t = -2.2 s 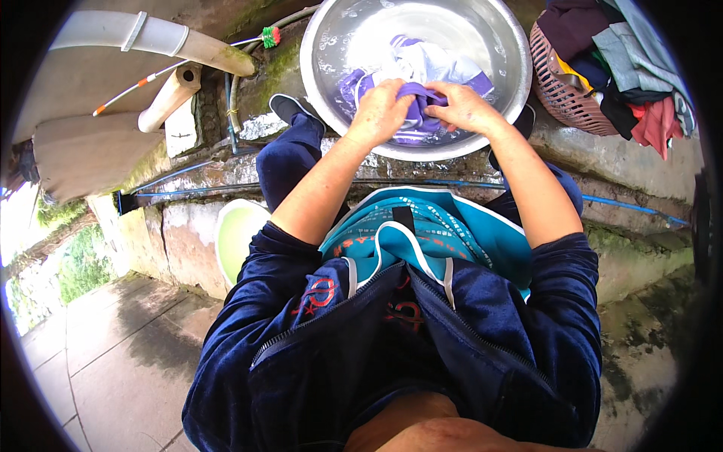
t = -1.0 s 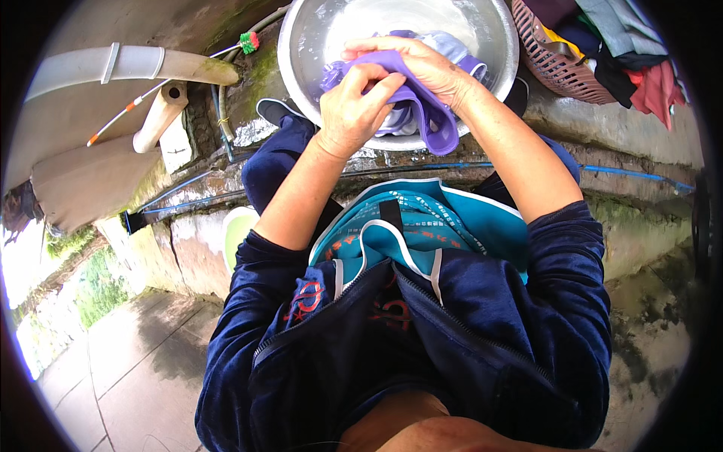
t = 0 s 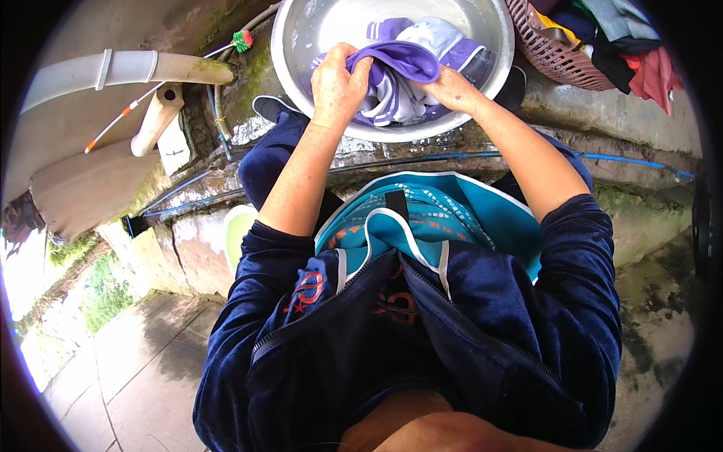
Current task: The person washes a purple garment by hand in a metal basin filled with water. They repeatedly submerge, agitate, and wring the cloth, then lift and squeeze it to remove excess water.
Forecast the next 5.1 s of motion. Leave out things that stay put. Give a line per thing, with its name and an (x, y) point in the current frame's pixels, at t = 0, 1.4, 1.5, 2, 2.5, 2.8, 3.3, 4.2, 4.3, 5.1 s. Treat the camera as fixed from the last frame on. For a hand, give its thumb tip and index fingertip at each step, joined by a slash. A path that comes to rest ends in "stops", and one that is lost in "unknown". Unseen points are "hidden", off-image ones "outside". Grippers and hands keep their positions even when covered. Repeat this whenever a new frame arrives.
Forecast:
purple and white garment: (404, 70) (371, 40) (369, 39) (382, 71) (393, 72) (393, 57) (388, 52) (383, 46) (373, 45) (364, 48)
left hand: (365, 59)/(354, 56) outside outside (345, 26)/(357, 33) (376, 23)/(369, 31) (311, 74)/(322, 78) (339, 88)/(348, 92) (351, 82)/(366, 101) (340, 76)/(372, 103) (337, 26)/(362, 25)

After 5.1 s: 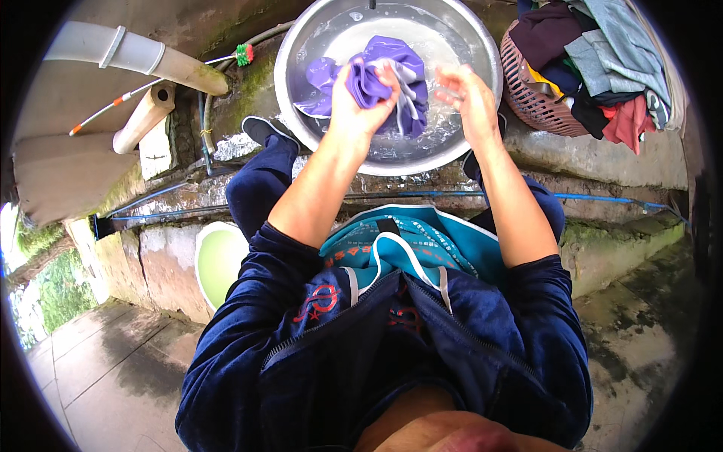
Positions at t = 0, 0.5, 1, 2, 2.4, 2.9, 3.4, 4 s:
purple and white garment: (378, 84) (373, 74) (385, 92) (373, 110) (374, 128) (355, 104) (351, 112) (373, 138)
left hand: (358, 58)/(381, 62) (354, 68)/(407, 81) (381, 121)/(365, 105) (355, 91)/(371, 91) (368, 107)/(385, 107) (338, 41)/(358, 41) (345, 89)/(385, 80) (404, 150)/(396, 153)
right hand: (464, 67)/(439, 68) (432, 17)/(358, 27) (370, 50)/(366, 58) (370, 107)/(364, 110) (374, 150)/(396, 143) (480, 39)/(444, 77) (425, 40)/(378, 36) (387, 69)/(377, 71)

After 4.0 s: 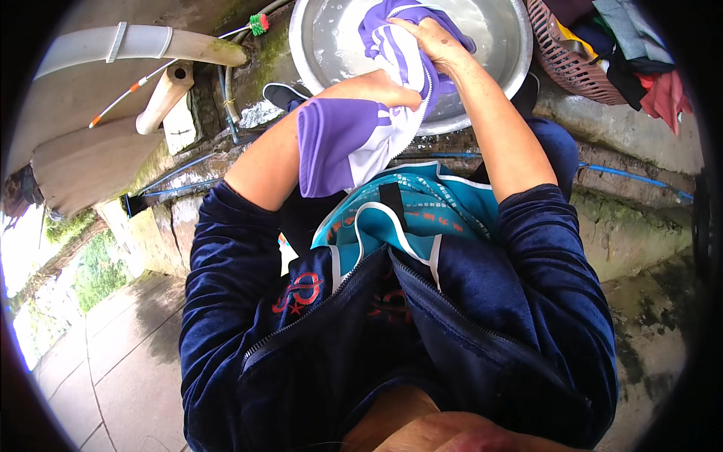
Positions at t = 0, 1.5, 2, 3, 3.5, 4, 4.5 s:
purple and white garment: (390, 96) (380, 92) (368, 78) (364, 99) (366, 94) (343, 98) (364, 104)
left hand: (420, 108)/(413, 111) (393, 74)/(402, 63) (383, 60)/(383, 40) (386, 117)/(381, 94) (410, 109)/(404, 98) (319, 58)/(344, 67) (348, 32)/(386, 43)
right hand: (400, 25)/(391, 27) (389, 78)/(414, 86) (450, 10)/(430, 25) outside (381, 43)/(396, 46) outside (356, 34)/(361, 33)

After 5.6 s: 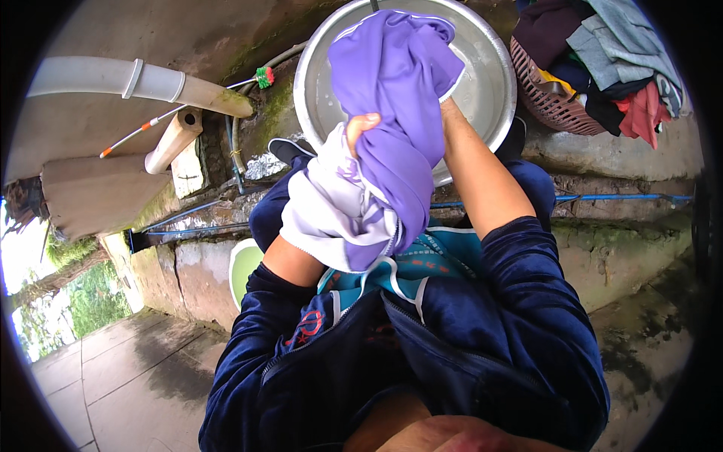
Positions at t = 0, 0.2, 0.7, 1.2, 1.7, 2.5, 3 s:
purple and white garment: (373, 141) (372, 144) (366, 147) (361, 145) (364, 145) (379, 140) (368, 164)
left hand: (370, 117)/(385, 122) (381, 123)/(398, 130) (367, 122)/(382, 127) (330, 78)/(368, 82) (332, 86)/(372, 88) (376, 110)/(401, 115) (416, 129)/(410, 129)
right hand: (405, 46)/(388, 34) (393, 57)/(393, 35) (392, 70)/(389, 62) (376, 80)/(377, 74) (413, 44)/(405, 47) (404, 47)/(397, 41) (397, 93)/(397, 85)

